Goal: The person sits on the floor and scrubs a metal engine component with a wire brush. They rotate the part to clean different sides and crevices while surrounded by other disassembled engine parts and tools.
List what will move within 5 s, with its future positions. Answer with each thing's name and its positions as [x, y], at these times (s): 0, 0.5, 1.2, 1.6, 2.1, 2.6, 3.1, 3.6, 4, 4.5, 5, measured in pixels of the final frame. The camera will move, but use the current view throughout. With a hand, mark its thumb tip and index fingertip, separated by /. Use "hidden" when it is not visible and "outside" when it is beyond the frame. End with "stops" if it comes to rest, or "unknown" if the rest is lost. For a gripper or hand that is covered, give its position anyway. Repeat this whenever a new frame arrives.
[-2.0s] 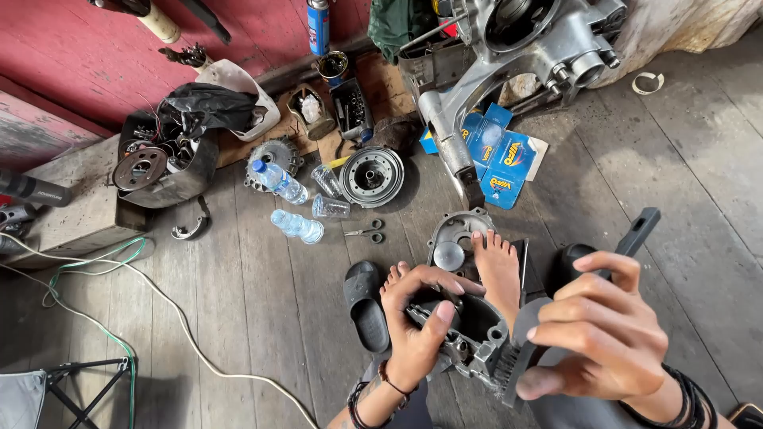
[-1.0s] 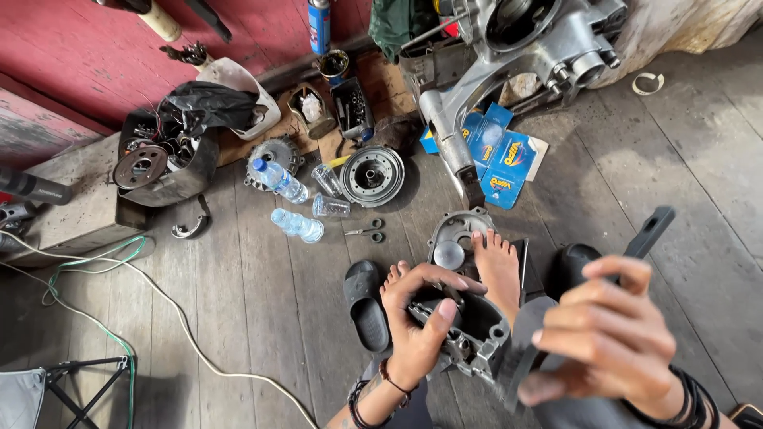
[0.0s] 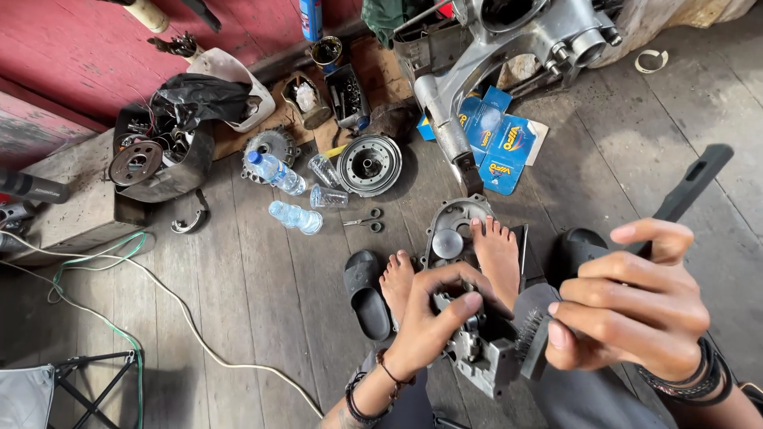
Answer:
metal engine component with toothed disc: [477, 340] [463, 335] [440, 286] [436, 230] [467, 260] [473, 222] [494, 289] [519, 333] [561, 363] [591, 377] [608, 394]
dark-handled wire brush: [614, 262] [567, 296] [529, 322] hidden hidden hidden outside [620, 414] [664, 420] [678, 428] outside
left hand: [484, 292]/[494, 300] [443, 298]/[459, 294] [407, 247]/[432, 250] [395, 217]/[448, 207] [478, 272]/[472, 207] [455, 204]/[522, 146] [431, 265]/[479, 199] [486, 304]/[522, 244] [535, 331]/[567, 273] [573, 343]/[591, 284] [592, 365]/[604, 295]
right hand: [558, 320]/[559, 316] [538, 322]/[539, 312] [492, 387]/[482, 321] [478, 269]/[477, 228] [591, 279]/[598, 255] outside/[724, 402] outside/[612, 428] [570, 410]/[614, 413] [617, 414]/[669, 417] [630, 423]/[674, 419] outside

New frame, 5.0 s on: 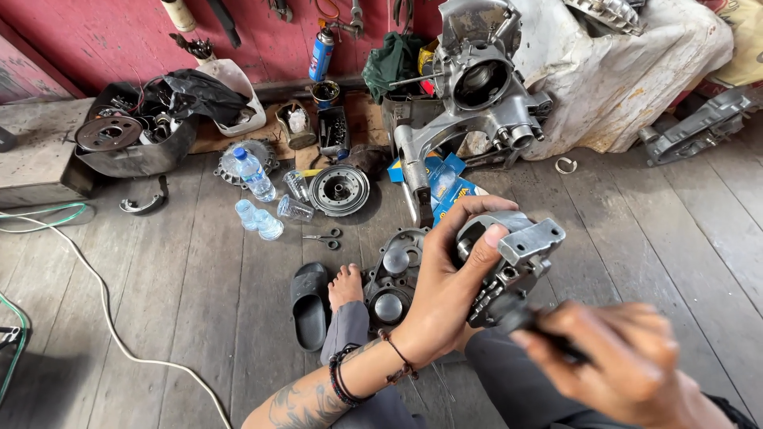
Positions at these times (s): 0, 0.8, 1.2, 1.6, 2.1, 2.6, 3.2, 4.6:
metal engine component with toothed disc: [508, 262] [497, 263] [501, 265] [509, 267] [509, 269] [519, 274] [497, 261] [492, 253]
dark-handled wire brush: [548, 334] [548, 340] [542, 343] [583, 305] [563, 317] [559, 322] [552, 312] [532, 325]
left hand: [500, 227]/[512, 212] [485, 230]/[495, 211] [490, 230]/[498, 213] [500, 232]/[505, 216] [503, 235]/[510, 221] [517, 246]/[520, 229] [484, 228]/[496, 212] [479, 223]/[484, 215]
right hand: [524, 333]/[551, 333] [514, 332]/[539, 337] [506, 339]/[540, 344] [555, 297]/[577, 291] [534, 318]/[565, 320] [534, 328]/[567, 327] [529, 318]/[551, 311] [502, 326]/[529, 321]

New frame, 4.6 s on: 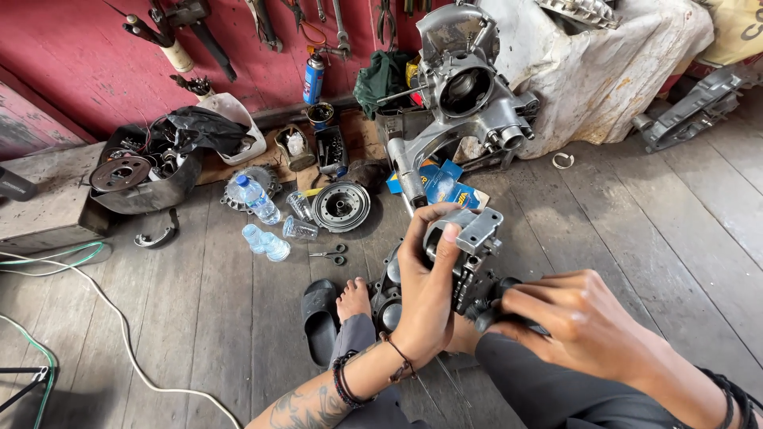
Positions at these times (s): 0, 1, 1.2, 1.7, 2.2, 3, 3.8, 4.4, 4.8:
metal engine component with toothed disc: [470, 253] [472, 262] [470, 262] [488, 268] [496, 275] [491, 274] [481, 267] [460, 261] [449, 257]
dark-handled wire brush: [520, 319] [526, 324] [526, 324] [529, 332] [529, 337] [548, 324] [543, 303] [542, 300] [529, 317]
left hand: [453, 225]/[461, 217] [457, 233]/[469, 221] [453, 229]/[468, 218] [479, 238]/[490, 227] [486, 243]/[495, 229] [482, 241]/[495, 230] [465, 234]/[482, 226] [438, 227]/[460, 218] [419, 224]/[446, 208]
right hand: [492, 322]/[517, 315] [498, 327]/[514, 315] [494, 326]/[513, 317] [493, 336]/[521, 329] [497, 339]/[529, 339] [515, 324]/[543, 324] [518, 307]/[546, 307] [513, 301]/[541, 301] [505, 325]/[531, 319]

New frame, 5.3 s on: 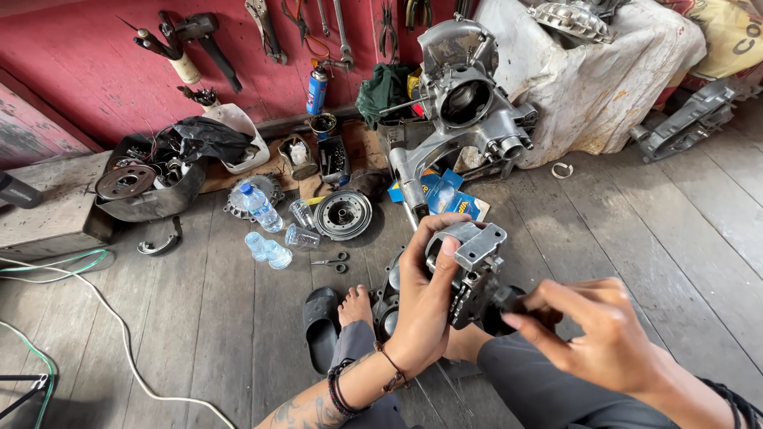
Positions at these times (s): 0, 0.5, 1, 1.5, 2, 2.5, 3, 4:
metal engine component with toothed disc: [471, 269] [482, 275] [481, 276] [486, 277] [481, 278] [480, 279] [454, 263] [443, 261]
dark-handled wire brush: [536, 315] [540, 325] [540, 325] [525, 340] [524, 341] [523, 345] [513, 346] [533, 305]
left hand: [454, 239]/[469, 227] [468, 243]/[482, 231] [468, 243]/[484, 232] [471, 247]/[489, 234] [468, 244]/[485, 232] [464, 245]/[482, 234] [425, 229]/[445, 216] [407, 231]/[437, 212]
right hand: [508, 316]/[534, 319] [506, 326]/[536, 330] [512, 329]/[534, 326] [497, 345]/[519, 340] [491, 345]/[515, 342] [491, 346]/[518, 346] [484, 346]/[516, 348] [507, 310]/[525, 301]

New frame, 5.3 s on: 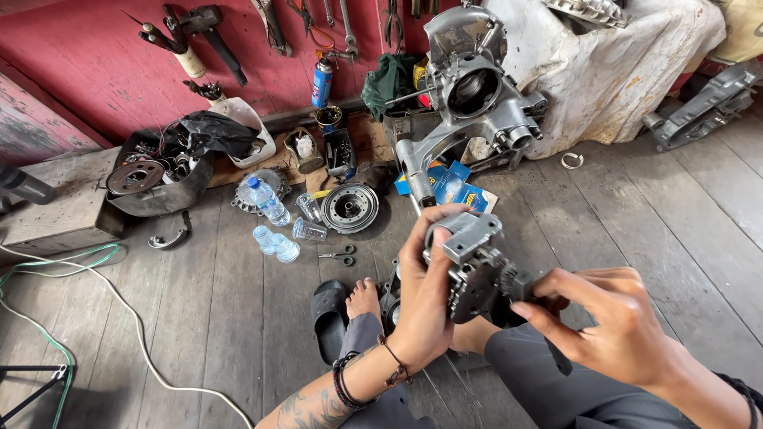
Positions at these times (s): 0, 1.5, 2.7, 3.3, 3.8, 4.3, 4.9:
metal engine component with toothed disc: [472, 262] [490, 271] [515, 292] [513, 293] [507, 280] [503, 279] [513, 288]
dark-handled wire brush: [544, 304] [570, 287] [580, 316] [567, 319] [590, 300] [599, 295] [598, 305]
left hand: [444, 231]/[470, 219] [478, 245]/[492, 226] [523, 268]/[522, 245] [520, 267]/[519, 244] [504, 255]/[508, 235] [494, 251]/[506, 236] [511, 266]/[518, 243]
right hand: [518, 303]/[540, 306] [539, 300]/[564, 286] [535, 335]/[564, 318] [520, 340]/[554, 324] [544, 315]/[579, 305] [555, 315]/[583, 304] [553, 323]/[583, 310]

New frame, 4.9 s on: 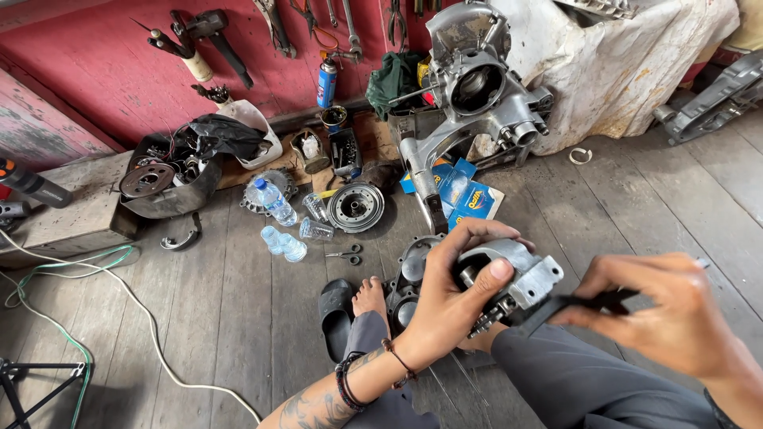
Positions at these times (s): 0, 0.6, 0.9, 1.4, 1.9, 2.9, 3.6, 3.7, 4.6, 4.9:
metal engine component with toothed disc: [510, 285] [512, 286] [506, 284] [499, 281] [501, 283] [487, 281] [493, 282] [494, 283] [476, 271] [466, 264]
dark-handled wire brush: [600, 302] [597, 308] [590, 303] [586, 301] [592, 297] [573, 309] [556, 309] [568, 300] [547, 305] [528, 304]
left hand: [507, 263]/[516, 240] [509, 267]/[519, 244] [502, 260]/[510, 239] [494, 254]/[504, 236] [496, 259]/[508, 240] [469, 260]/[497, 239] [478, 261]/[498, 239] [477, 260]/[498, 237] [457, 253]/[484, 228] [447, 242]/[473, 221]
right hand: [555, 321]/[585, 307] [553, 326]/[584, 312] [547, 316]/[584, 308] [544, 317]/[583, 305] [556, 322]/[581, 308] [556, 318]/[568, 318] [539, 320]/[548, 320] [552, 308]/[564, 314] [529, 314]/[543, 322] [505, 319]/[522, 322]

